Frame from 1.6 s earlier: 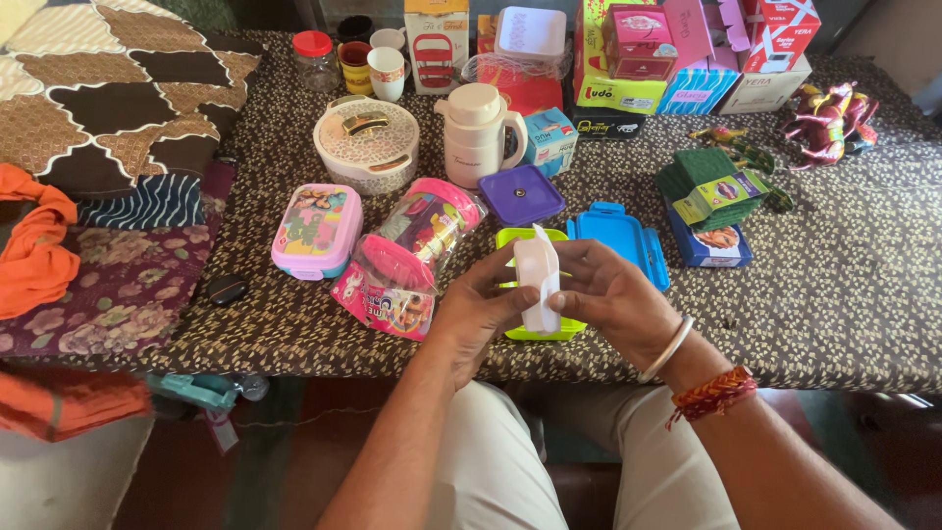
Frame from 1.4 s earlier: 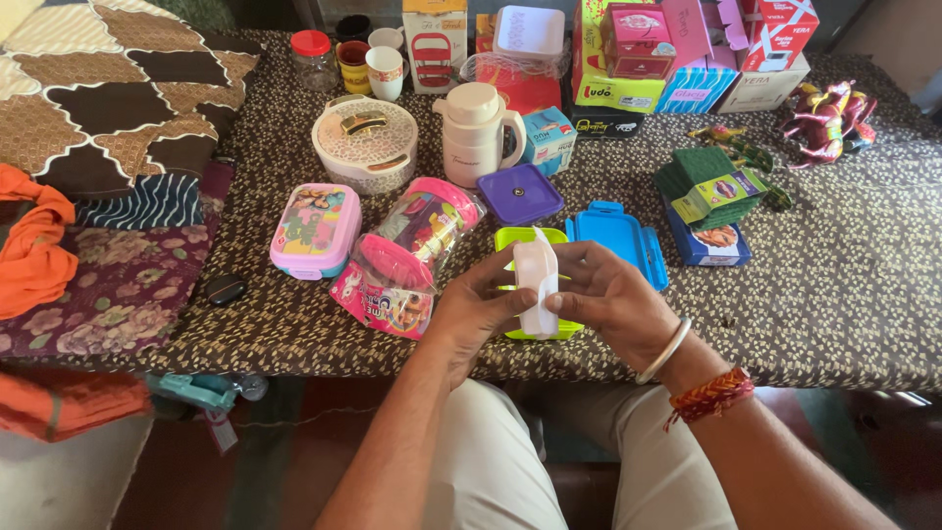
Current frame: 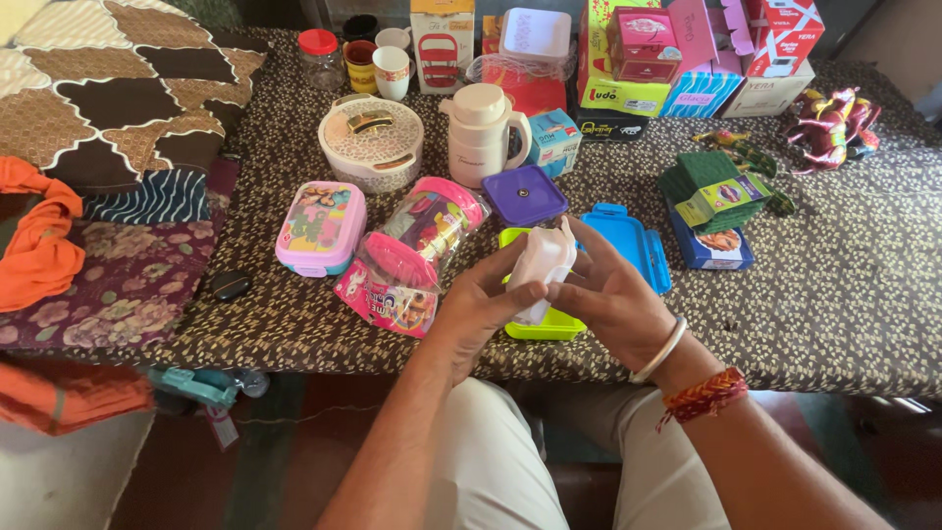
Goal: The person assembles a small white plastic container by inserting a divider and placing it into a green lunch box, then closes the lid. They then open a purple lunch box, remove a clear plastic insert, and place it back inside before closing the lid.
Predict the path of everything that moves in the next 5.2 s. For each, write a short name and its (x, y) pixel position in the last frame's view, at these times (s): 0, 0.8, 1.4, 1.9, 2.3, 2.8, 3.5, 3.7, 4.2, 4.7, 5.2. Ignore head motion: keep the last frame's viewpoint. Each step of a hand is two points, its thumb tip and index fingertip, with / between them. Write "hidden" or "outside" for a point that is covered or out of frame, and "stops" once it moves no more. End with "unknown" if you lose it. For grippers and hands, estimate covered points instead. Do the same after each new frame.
small white plastic container: (542, 271) (543, 274) (545, 276) (541, 272) (544, 266) (555, 264) (558, 268) (560, 273) (559, 278) (557, 275) (551, 290)
left hand: (542, 286)/(535, 235) (544, 285)/(521, 258) (543, 279)/(528, 252) (543, 273)/(518, 238) (544, 276)/(533, 256) (526, 261)/(535, 244) (575, 300)/(550, 252) (564, 292)/(549, 250) (548, 277)/(548, 249) (560, 289)/(538, 253) (555, 292)/(539, 256)
right hand: (552, 289)/(552, 215) (553, 274)/(560, 226) (559, 268)/(565, 230) (563, 260)/(568, 225) (576, 255)/(572, 224) (584, 258)/(571, 228) (579, 263)/(562, 232) (588, 263)/(577, 235) (593, 264)/(569, 249) (573, 273)/(573, 244) (565, 300)/(554, 254)

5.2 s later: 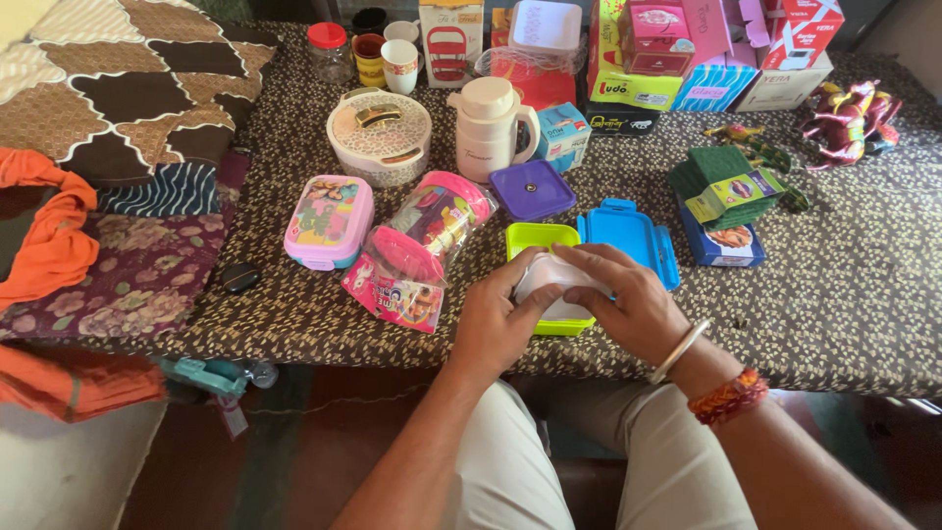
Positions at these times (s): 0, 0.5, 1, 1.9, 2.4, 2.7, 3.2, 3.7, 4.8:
small white plastic container: (558, 286) (558, 266) (547, 270) (551, 273) (522, 276) (527, 273) (540, 284) (524, 286) (534, 280)
left hand: (561, 287)/(546, 252) (553, 265)/(505, 222) (528, 262)/(531, 241) (523, 261)/(535, 227) (482, 255)/(521, 244) (490, 251)/(525, 245) (526, 264)/(537, 243) (493, 248)/(524, 256) (499, 245)/(519, 262)
right hand: (572, 295)/(561, 250) (562, 277)/(580, 223) (568, 271)/(562, 256) (561, 275)/(545, 257) (563, 266)/(548, 260) (560, 269)/(552, 246) (547, 285)/(531, 265) (568, 328)/(530, 248) (529, 331)/(536, 254)

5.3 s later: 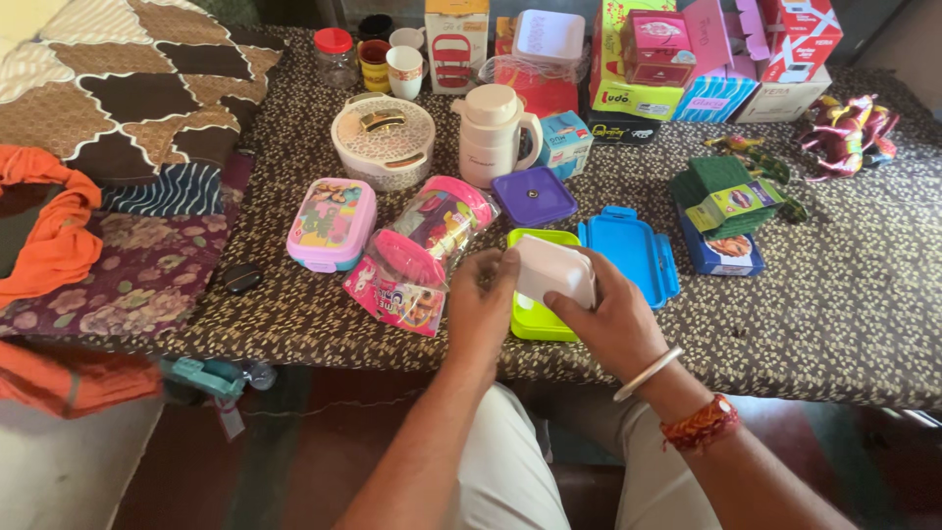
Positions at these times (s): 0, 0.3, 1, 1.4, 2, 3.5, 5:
left hand: (515, 256)/(506, 252) (535, 279)/(523, 245) (534, 268)/(522, 249) (543, 280)/(511, 226) (535, 275)/(516, 240) (534, 266)/(523, 247) (559, 306)/(516, 242)
right hand: (550, 298)/(567, 256) (566, 290)/(556, 250) (568, 279)/(592, 226) (562, 289)/(570, 243) (564, 278)/(567, 269) (570, 289)/(566, 246) (579, 273)/(586, 248)

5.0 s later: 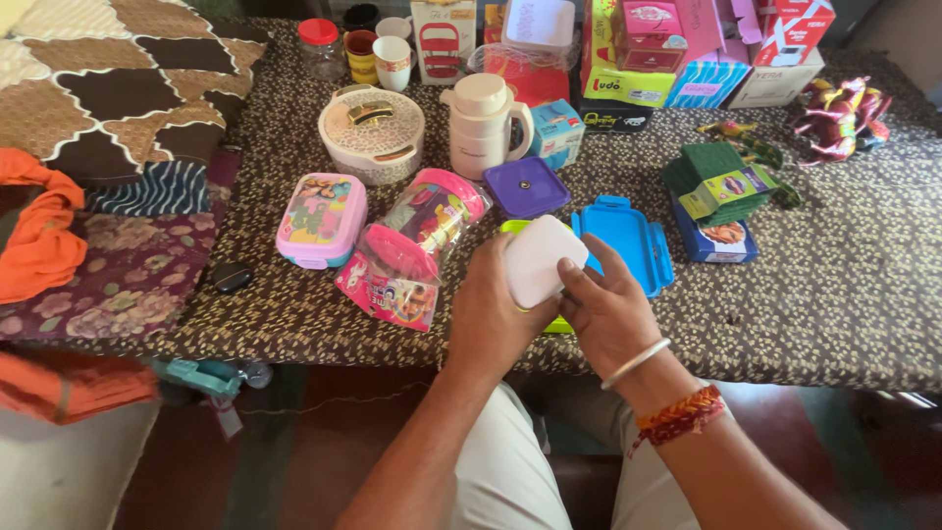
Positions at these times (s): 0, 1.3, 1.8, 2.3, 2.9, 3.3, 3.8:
small white plastic container: (543, 261) (515, 296) (518, 293) (575, 255) (536, 266) stops
left hand: (553, 298)/(509, 234) (505, 250)/(507, 266) (488, 246)/(496, 246) (504, 286)/(496, 280) (521, 315)/(508, 303) (521, 301)/(513, 307) (490, 279)/(500, 294)
right hand: (572, 264)/(579, 238) (534, 282)/(537, 250) (526, 279)/(520, 267) (568, 251)/(588, 223) (539, 259)/(561, 246) (531, 270)/(537, 262) (593, 302)/(595, 287)

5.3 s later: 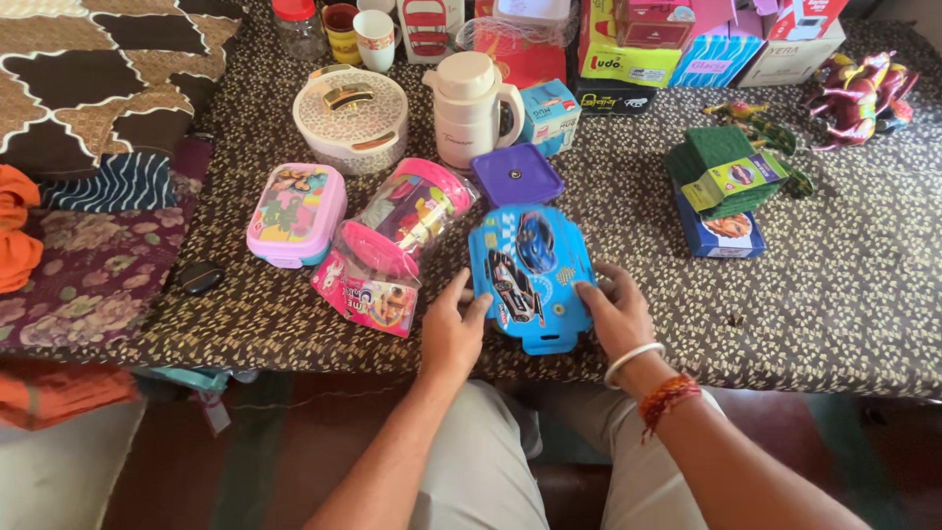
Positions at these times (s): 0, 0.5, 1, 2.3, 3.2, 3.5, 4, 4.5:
left hand: (488, 295)/(466, 271) (480, 281)/(475, 283) (481, 286)/(472, 274) (477, 290)/(471, 271) (477, 279)/(468, 268) (475, 300)/(473, 271) (492, 291)/(473, 275) (492, 288)/(475, 268)
right hand: (581, 287)/(597, 269) (575, 286)/(580, 276) (564, 286)/(576, 276) (561, 284)/(579, 268) (556, 283)/(576, 264) (556, 286)/(576, 265) (555, 292)/(571, 279) (549, 287)/(567, 277)

